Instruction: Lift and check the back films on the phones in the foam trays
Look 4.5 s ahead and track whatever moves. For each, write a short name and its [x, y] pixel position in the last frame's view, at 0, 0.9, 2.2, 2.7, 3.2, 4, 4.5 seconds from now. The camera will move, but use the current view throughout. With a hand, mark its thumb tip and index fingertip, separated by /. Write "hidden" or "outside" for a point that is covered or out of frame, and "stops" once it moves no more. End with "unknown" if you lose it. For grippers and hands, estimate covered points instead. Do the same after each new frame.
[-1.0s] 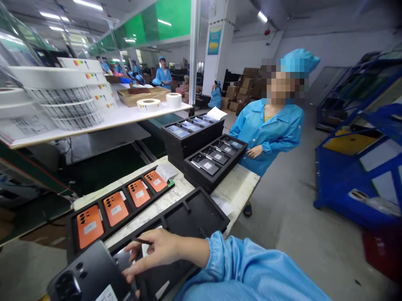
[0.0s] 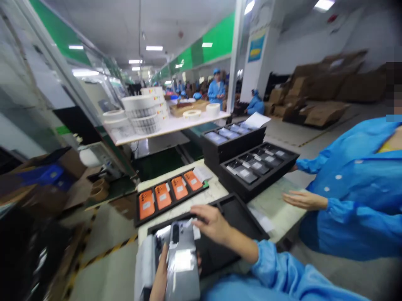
dark gray phone with back film: [182, 259] [190, 241] [193, 228] [193, 228] hidden hidden hidden
dark gray phone with back film: [163, 239] [163, 239] [164, 238] [154, 242] [169, 229] [176, 222] [178, 230]
thin black pry tool: hidden [216, 208] [176, 236] [179, 223] [197, 215] [199, 211] [199, 216]
white handwritten paper slip: [146, 261] [146, 261] hidden [144, 248] [163, 233] [161, 240] [155, 245]
left hand: [175, 235]/[195, 240] [192, 256]/[191, 243] unknown
right hand: [193, 222]/[190, 211] [207, 210]/[206, 208] [173, 253]/[175, 245] [167, 240]/[172, 236] [188, 226]/[194, 223] [190, 220]/[198, 218] [190, 226]/[196, 224]

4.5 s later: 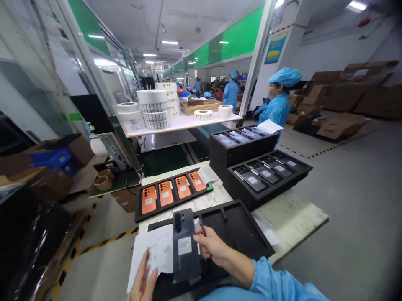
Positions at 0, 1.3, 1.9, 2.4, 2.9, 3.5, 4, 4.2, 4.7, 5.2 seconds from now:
dark gray phone with back film: [185, 245] [136, 252] [160, 266] [169, 272] [172, 275] [173, 273] [152, 260] [144, 262] [143, 259] [159, 250]
thin black pry tool: [202, 227] outside [170, 206] [158, 209] [157, 216] [158, 216] [161, 238] [183, 211] [176, 230] [192, 220]
white handwritten paper slip: [153, 253] [137, 260] [137, 260] [137, 260] [137, 260] [137, 260] [137, 260] [137, 260] [161, 247] [140, 250]
left hand: [153, 265]/[150, 249] [123, 242]/[166, 229] [141, 253]/[182, 245] [169, 263]/[192, 259] [175, 264]/[187, 256] [184, 277]/[188, 259] [150, 251]/[162, 248] [150, 263]/[151, 252] [145, 258]/[143, 248] [159, 250]/[158, 237]
right hand: [192, 238]/[198, 235] outside/[152, 297] [159, 217]/[167, 218] [152, 225]/[158, 225] [152, 234]/[157, 232] [152, 233]/[158, 234] [151, 242]/[159, 258] [175, 221]/[182, 226] [168, 243]/[172, 244] [185, 232]/[185, 235]

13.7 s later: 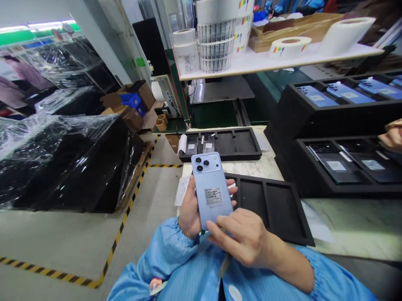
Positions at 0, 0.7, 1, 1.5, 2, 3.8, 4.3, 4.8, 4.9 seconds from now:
light blue phone with back film: [212, 191] [217, 194] [230, 211] [229, 215] [229, 216] [231, 197] [229, 193] stops
thin black pry tool: [225, 264] [231, 223] [226, 191] [221, 161] [218, 162] hidden hidden hidden [224, 194]
left hand: [193, 176]/[229, 181] [199, 180]/[228, 183] [205, 190]/[244, 207] [211, 194]/[245, 208] [220, 207]/[244, 213] [223, 200]/[219, 185] unknown
right hand: [215, 236]/[211, 225] [224, 200]/[219, 202] [219, 161]/[220, 165] [212, 167]/[214, 172] [211, 172]/[213, 175] unknown

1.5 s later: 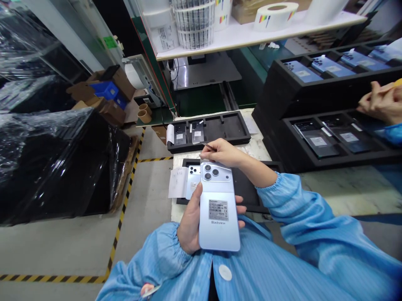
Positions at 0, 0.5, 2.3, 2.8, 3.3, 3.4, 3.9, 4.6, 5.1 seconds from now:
light blue phone with back film: [219, 206] [218, 207] [224, 182] [221, 178] stops
thin black pry tool: [210, 148] [207, 150] hidden hidden hidden [216, 180] [221, 175] [209, 228] [211, 177]
left hand: [201, 184]/[236, 193] [212, 195]/[235, 197] [216, 186]/[211, 171] unknown

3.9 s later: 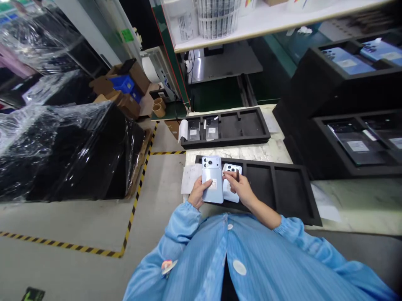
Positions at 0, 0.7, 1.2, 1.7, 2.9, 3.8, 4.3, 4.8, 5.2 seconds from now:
light blue phone with back film: [212, 179] [212, 176] [217, 187] [227, 200] [223, 203] [224, 203] [222, 201] [217, 197] [216, 194]
thin black pry tool: [237, 176] [228, 234] [232, 180] [235, 137] [236, 199] [236, 200] [234, 200] [231, 199] [228, 199]
left hand: [213, 180]/[212, 175] [194, 166]/[229, 171] [195, 171]/[227, 172] [203, 178]/[247, 194] [222, 188]/[230, 185] [222, 188]/[229, 186] [220, 186]/[228, 184] [219, 184]/[218, 178] [218, 182]/[215, 177]
right hand: [225, 176]/[223, 175] [216, 217]/[215, 202] [227, 170]/[227, 174] [220, 146]/[225, 153] [241, 203]/[249, 212] [242, 203]/[250, 215] [250, 205]/[245, 202] [234, 198]/[229, 191] [235, 195]/[231, 199]

